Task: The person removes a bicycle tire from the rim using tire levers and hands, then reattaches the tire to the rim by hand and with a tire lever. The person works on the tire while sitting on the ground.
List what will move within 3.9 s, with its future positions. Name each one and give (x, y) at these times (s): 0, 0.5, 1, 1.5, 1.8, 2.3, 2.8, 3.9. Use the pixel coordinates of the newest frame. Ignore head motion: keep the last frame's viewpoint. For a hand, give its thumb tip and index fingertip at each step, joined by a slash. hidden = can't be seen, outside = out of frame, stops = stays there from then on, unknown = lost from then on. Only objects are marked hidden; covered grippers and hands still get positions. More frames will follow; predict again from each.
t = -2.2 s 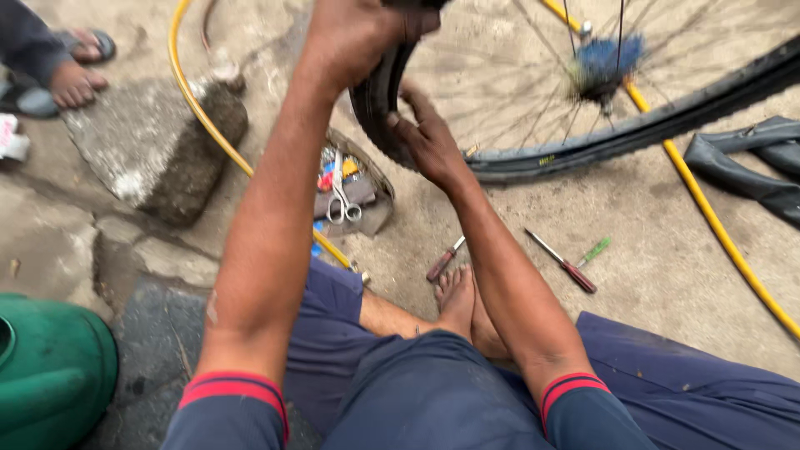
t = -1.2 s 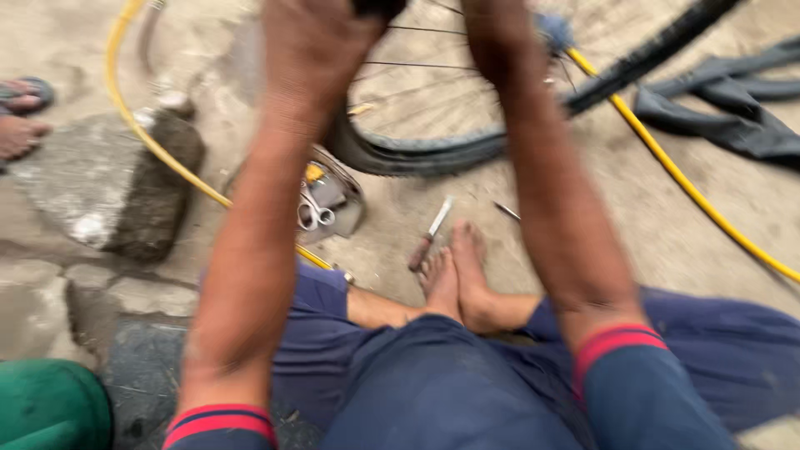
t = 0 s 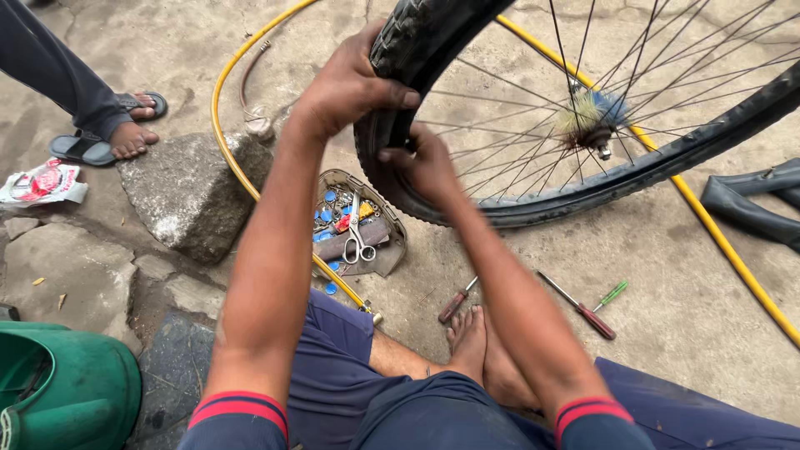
bicycle wheel with black knobby tire: (588, 119) (586, 113) (616, 79) (560, 141) (566, 128) (566, 130) (573, 131) (570, 119)
left hand: (417, 98)/(415, 25) (414, 127)/(355, 72) (527, 56)/outside (471, 80)/(431, 23) (457, 60)/(425, 13) (459, 70)/(435, 22) (478, 78)/(451, 0) (454, 51)/outside
right hand: (383, 148)/(387, 131) (400, 160)/(401, 139) outside (440, 147)/(444, 110) (425, 115)/(428, 93) (407, 106)/(403, 98) (415, 106)/(417, 98) (408, 101)/(412, 100)

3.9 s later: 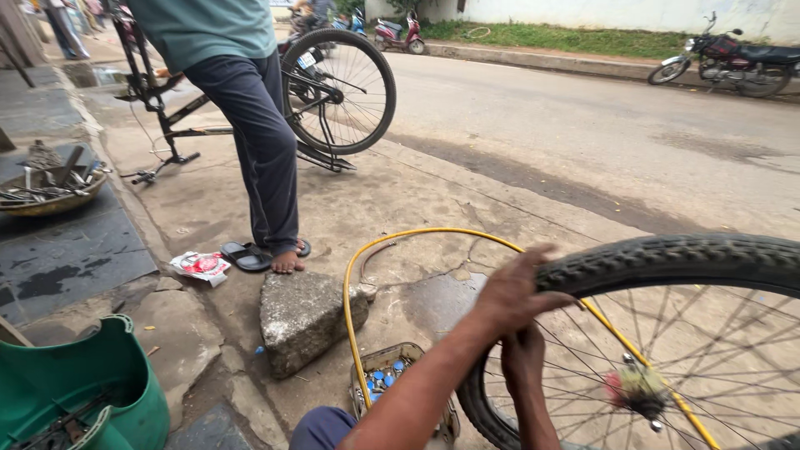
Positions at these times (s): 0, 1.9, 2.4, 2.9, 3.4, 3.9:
bicycle wheel with black knobby tire: (641, 390) (640, 374) (629, 378) (633, 379) (609, 385) (607, 372)
left hand: (561, 304)/(538, 251) (589, 280)/(571, 244) (566, 294)/(562, 256) (545, 285)/(547, 251) (541, 289)/(539, 249) (513, 288)/(497, 263)
right hand: (505, 320)/(505, 321) (546, 309)/(548, 301) (742, 298)/(768, 289) (729, 279)/(779, 258) (714, 326)/(780, 284) (480, 430)/(490, 403)

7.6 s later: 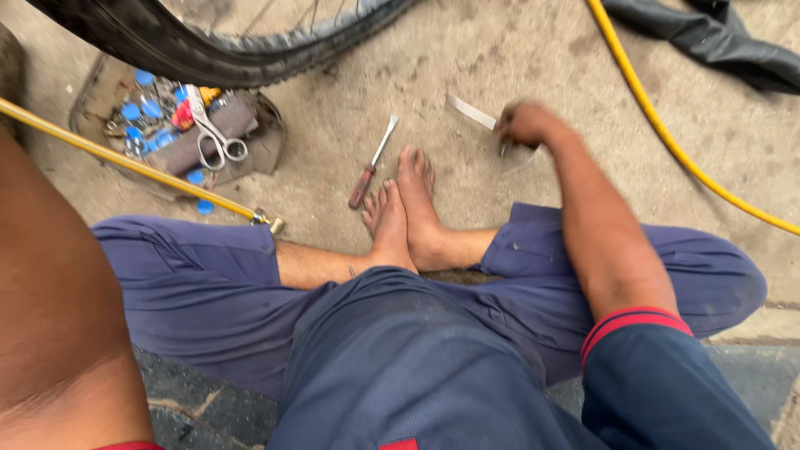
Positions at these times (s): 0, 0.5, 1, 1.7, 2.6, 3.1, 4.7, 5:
metal tire lever with dark red handle: (372, 164) (372, 164) (376, 154) (207, 5) (85, 49) (241, 51) (304, 56) (307, 47)
metal tire lever with dark red handle: (494, 124) (513, 81) (524, 26) stops
right hand: (502, 137)/(501, 131) (504, 97)/(509, 97) (363, 165)/(369, 153) (209, 8)/outside outside (227, 64)/(242, 69) (319, 68)/(322, 60) (321, 54)/(329, 56)

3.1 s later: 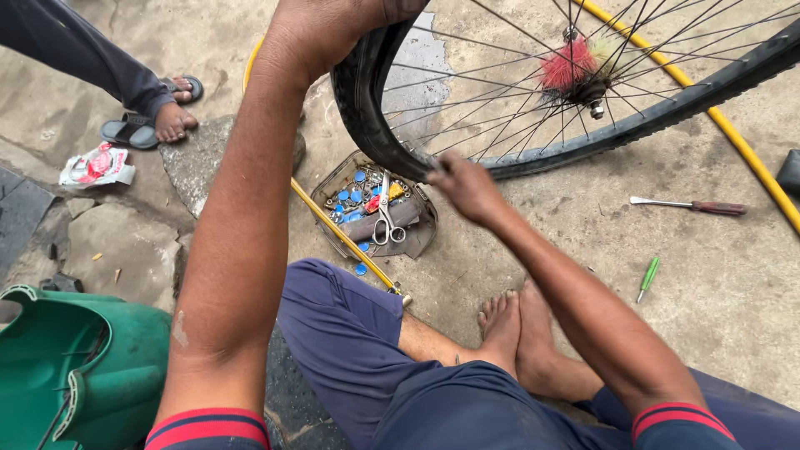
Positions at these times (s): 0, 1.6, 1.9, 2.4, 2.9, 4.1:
bicycle wheel with black knobby tire: (579, 70) (587, 57) (596, 66) (596, 80) (593, 50) (638, 65)
metal tire lever with dark red handle: (431, 164) (476, 175) (481, 168) (478, 166) (453, 183) (482, 154)
left hand: (411, 0)/outside (395, 32)/(370, 11) (408, 104)/(380, 72) (427, 76)/(407, 53) (443, 35)/(432, 23) (452, 77)/(438, 57)
right hand: (429, 176)/(436, 181) (489, 188)/(494, 183) (495, 180)/(501, 182) (496, 162)/(489, 160) (454, 194)/(449, 186) (494, 156)/(493, 155)

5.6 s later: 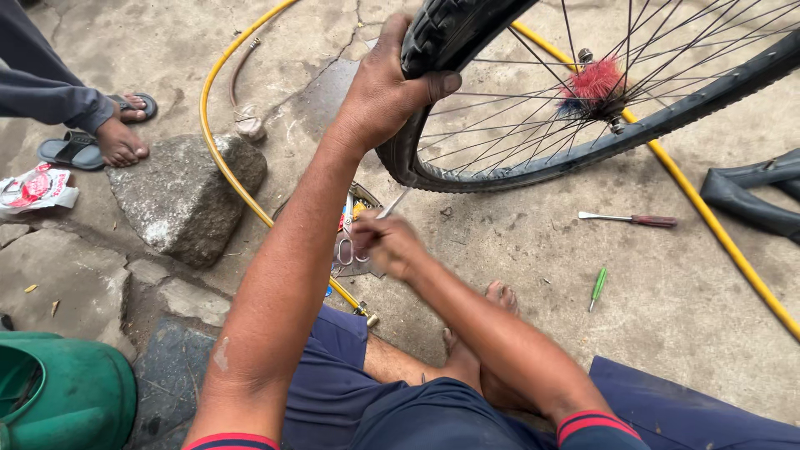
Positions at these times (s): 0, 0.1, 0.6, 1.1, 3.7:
bicycle wheel with black knobby tire: (596, 90) (596, 91) (574, 99) (581, 104) (593, 81)
metal tire lever with dark red handle: (388, 210) (345, 220) (428, 159) (419, 156) (512, 234)
left hand: (464, 86)/(428, 23) (465, 91)/(429, 19) (419, 114)/(386, 35) (426, 123)/(391, 40) (441, 42)/outside
right hand: (362, 217)/(353, 220) (320, 238)/(311, 233) (439, 168)/(449, 169) (439, 155)/(446, 157) (562, 278)/(564, 277)

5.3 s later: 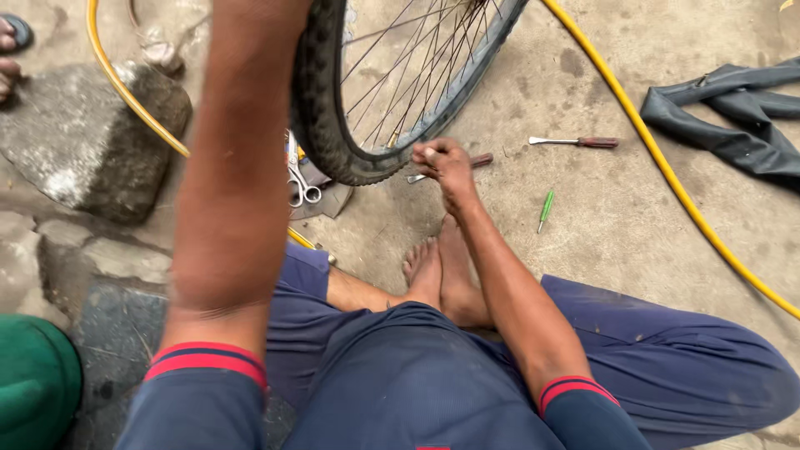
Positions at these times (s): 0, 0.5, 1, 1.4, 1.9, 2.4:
right hand: (429, 153)/(427, 150) (407, 153)/(405, 150) (407, 134)/(405, 138) (399, 147)/(397, 145) stops

